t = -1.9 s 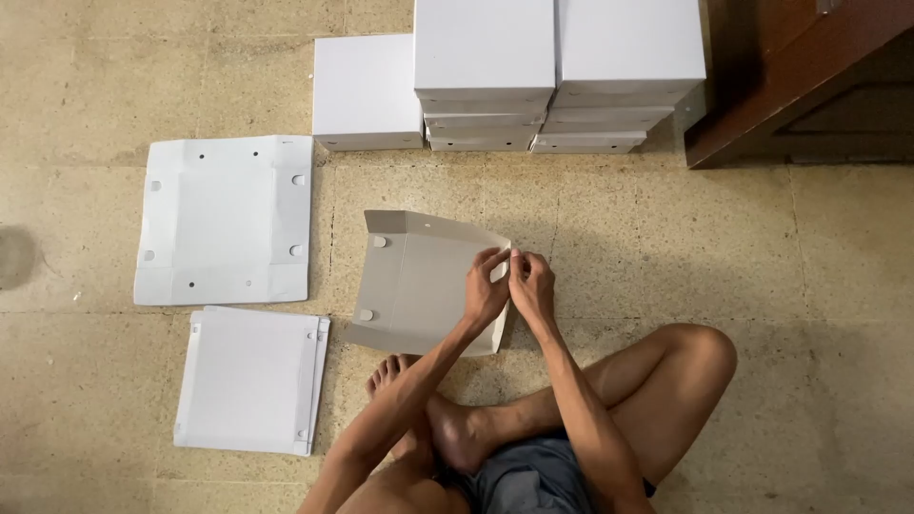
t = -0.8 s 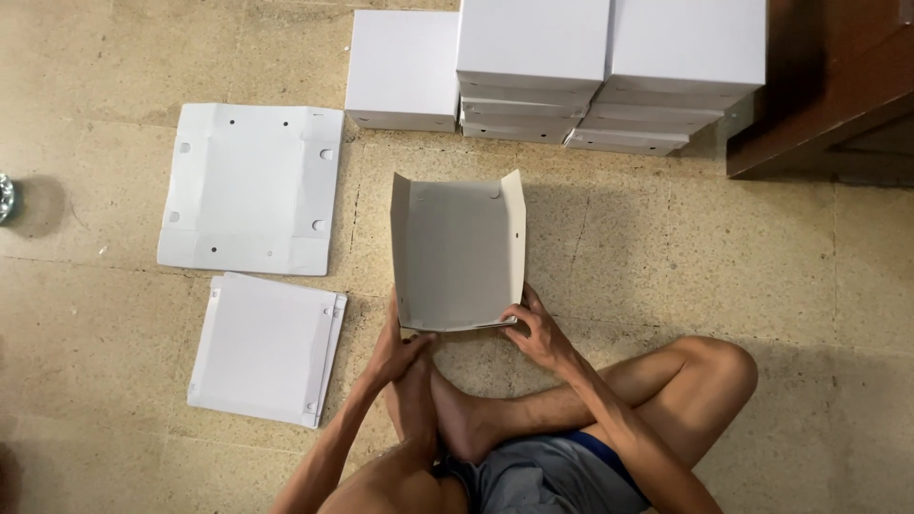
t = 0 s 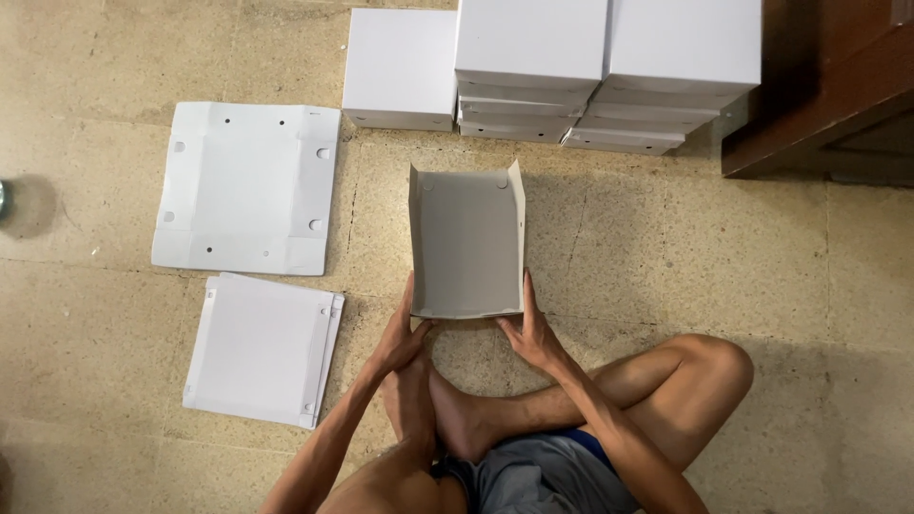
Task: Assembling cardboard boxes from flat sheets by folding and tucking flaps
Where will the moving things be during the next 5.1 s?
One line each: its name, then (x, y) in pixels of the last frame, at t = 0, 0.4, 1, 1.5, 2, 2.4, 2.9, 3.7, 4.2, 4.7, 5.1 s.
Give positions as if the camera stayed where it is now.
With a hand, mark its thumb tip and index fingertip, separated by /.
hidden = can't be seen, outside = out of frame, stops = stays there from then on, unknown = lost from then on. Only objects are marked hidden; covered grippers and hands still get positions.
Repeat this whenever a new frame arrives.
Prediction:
deep cardboard box base, grey inside: (467, 246) (470, 247) (468, 255) (466, 257) (467, 258) (468, 266) (468, 270) (467, 242) (460, 236) stops
left hand: (438, 320)/(413, 265) (420, 219)/(387, 188) (434, 201)/(443, 206) (444, 206)/(439, 211) (445, 211)/(415, 177) (445, 213)/(439, 207) (474, 199)/(477, 193) (512, 269)/(514, 252) (519, 279)/(514, 272) (511, 273)/(509, 274) (502, 274)/(501, 278)
right hand: (497, 318)/(524, 272) (534, 236)/(563, 203) (516, 193)/(511, 214) (510, 197)/(512, 212) (511, 199)/(508, 212) (510, 207)/(507, 206) (529, 248)/(533, 247) (522, 285)/(527, 289) (512, 288)/(514, 284) stops

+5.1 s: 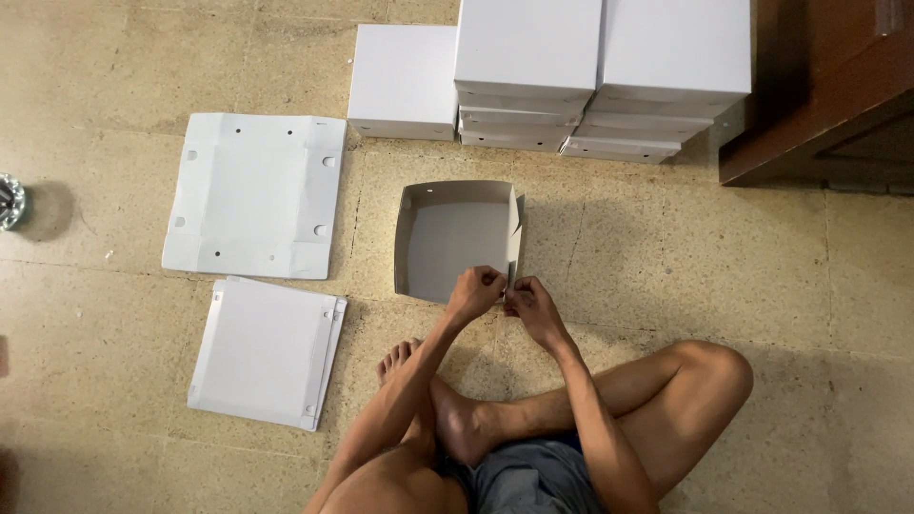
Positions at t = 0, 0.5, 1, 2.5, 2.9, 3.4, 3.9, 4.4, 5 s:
left hand: (501, 278)/(500, 283) (498, 278)/(495, 290) (499, 278)/(495, 287) (501, 278)/(504, 278) (501, 290)/(507, 285) (504, 288)/(506, 288) (501, 241)/(502, 247) (513, 217)/(509, 209) (509, 215)/(508, 216)
right hand: (510, 291)/(513, 290) (514, 286)/(513, 294) (509, 284)/(509, 293) (509, 288)/(504, 293) (505, 291)/(506, 295) (504, 289)/(512, 302) (512, 297)/(519, 310) (510, 298)/(515, 317) (520, 233)/(524, 250)

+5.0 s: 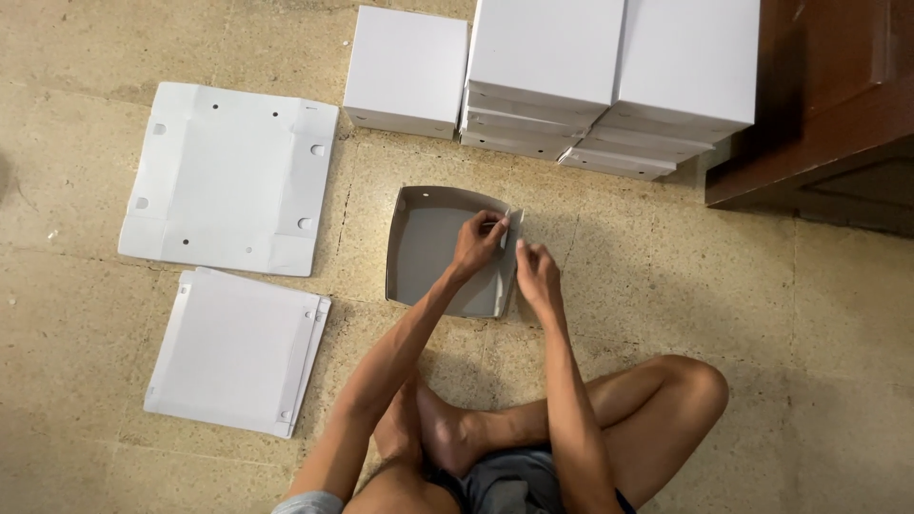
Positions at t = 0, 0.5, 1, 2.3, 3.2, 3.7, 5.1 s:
left hand: (509, 222)/(504, 222) (502, 225)/(501, 227) (502, 230)/(500, 233) (505, 252)/(511, 233) (407, 201)/(414, 195) (406, 212)/(408, 188) (411, 297)/(394, 257)
right hand: (522, 243)/(521, 259) (511, 223)/(514, 237) (507, 230)/(510, 242) (503, 234)/(511, 237) (503, 215)/(493, 199) (489, 213)/(498, 194) (484, 318)/(511, 290)

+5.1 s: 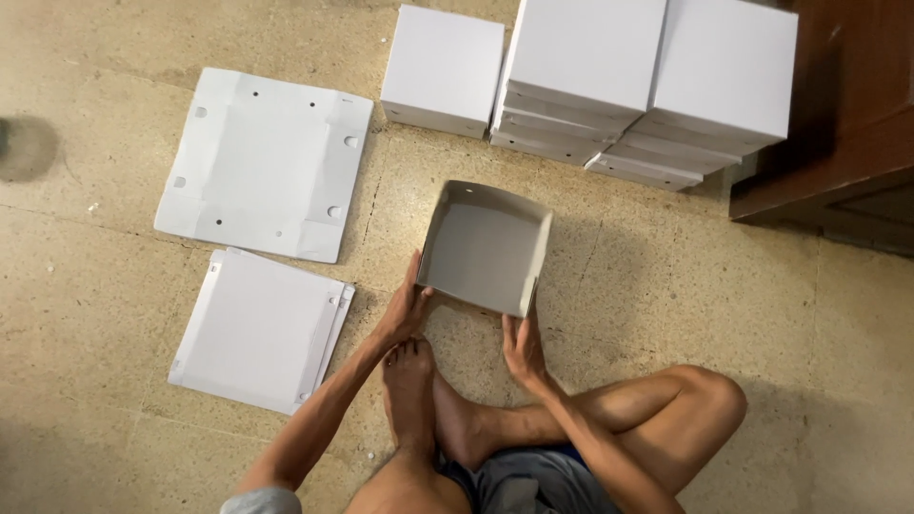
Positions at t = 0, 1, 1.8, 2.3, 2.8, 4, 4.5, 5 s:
deep cardboard box base, grey inside: (484, 250) (493, 222) (492, 222) (477, 235) (482, 235) (492, 236) (491, 244) (492, 244)
left hand: (431, 287)/(417, 247) (446, 272)/(436, 242) (441, 272)/(438, 246) (413, 260)/(380, 239) (464, 303)/(428, 244) (430, 268)/(430, 268) (447, 264)/(421, 262) (454, 203)/(442, 181)
right hand: (502, 313)/(528, 287) (513, 290)/(534, 266) (513, 282)/(532, 257) (506, 307)/(528, 283) (525, 290)/(540, 264) (533, 286)/(541, 297) (533, 266)/(561, 284) (536, 222)/(546, 207)

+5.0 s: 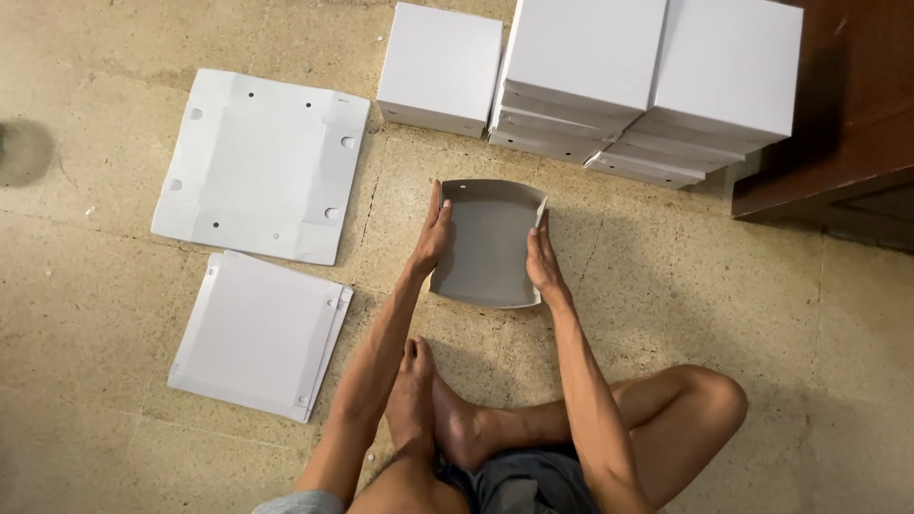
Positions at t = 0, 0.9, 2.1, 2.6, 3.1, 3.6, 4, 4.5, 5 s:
deep cardboard box base, grey inside: (488, 244) (488, 226) (487, 243) (486, 253) (391, 198) (303, 150) (292, 152) stops
left hand: (449, 203)/(437, 181) (447, 182)/(453, 171) (455, 301)/(422, 258) (444, 288)/(430, 261) (342, 248)/(333, 229) (260, 193)/(258, 186) (242, 256)/(223, 245) (292, 306)/(272, 291) (292, 307)/(272, 292)
right hand: (532, 221)/(542, 206) (531, 198)/(530, 208) (513, 313)/(547, 274) (528, 301)/(536, 287) (445, 249)/(457, 221) (351, 175)/(378, 164) (348, 234)/(361, 224) (333, 303)/(335, 281) (320, 298)/(323, 280)

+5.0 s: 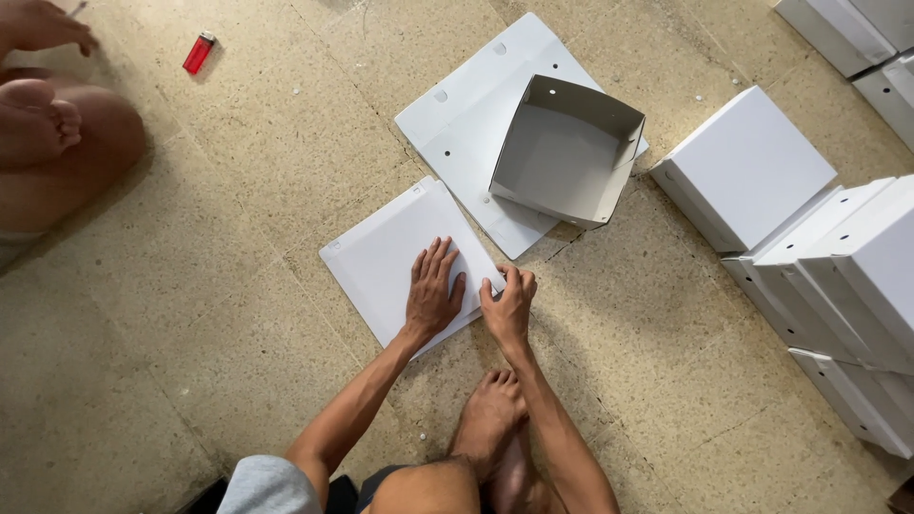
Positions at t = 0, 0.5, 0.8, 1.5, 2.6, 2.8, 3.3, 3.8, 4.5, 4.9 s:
white and grey cardboard lid sheet: (411, 266) (410, 269) (397, 271) (473, 294) (651, 453) (655, 460) (667, 469) (659, 460) (649, 405) (648, 437)
left hand: (462, 275)/(457, 251) (473, 312)/(466, 261) (433, 301)/(441, 263) (395, 261)/(409, 270) (640, 408)/(646, 345) (646, 418)/(666, 360) (644, 401)/(668, 363) (637, 384)/(652, 343) (603, 362)/(595, 339) (624, 368)/(623, 328)
right hand: (484, 283)/(496, 270) (487, 279)/(489, 271) (476, 290)/(477, 272) (608, 324)/(562, 303) (685, 478)/(724, 464) (688, 487)/(724, 470) (695, 491)/(742, 476) (700, 491)/(736, 470) (675, 481)/(670, 462) outside/(733, 476)

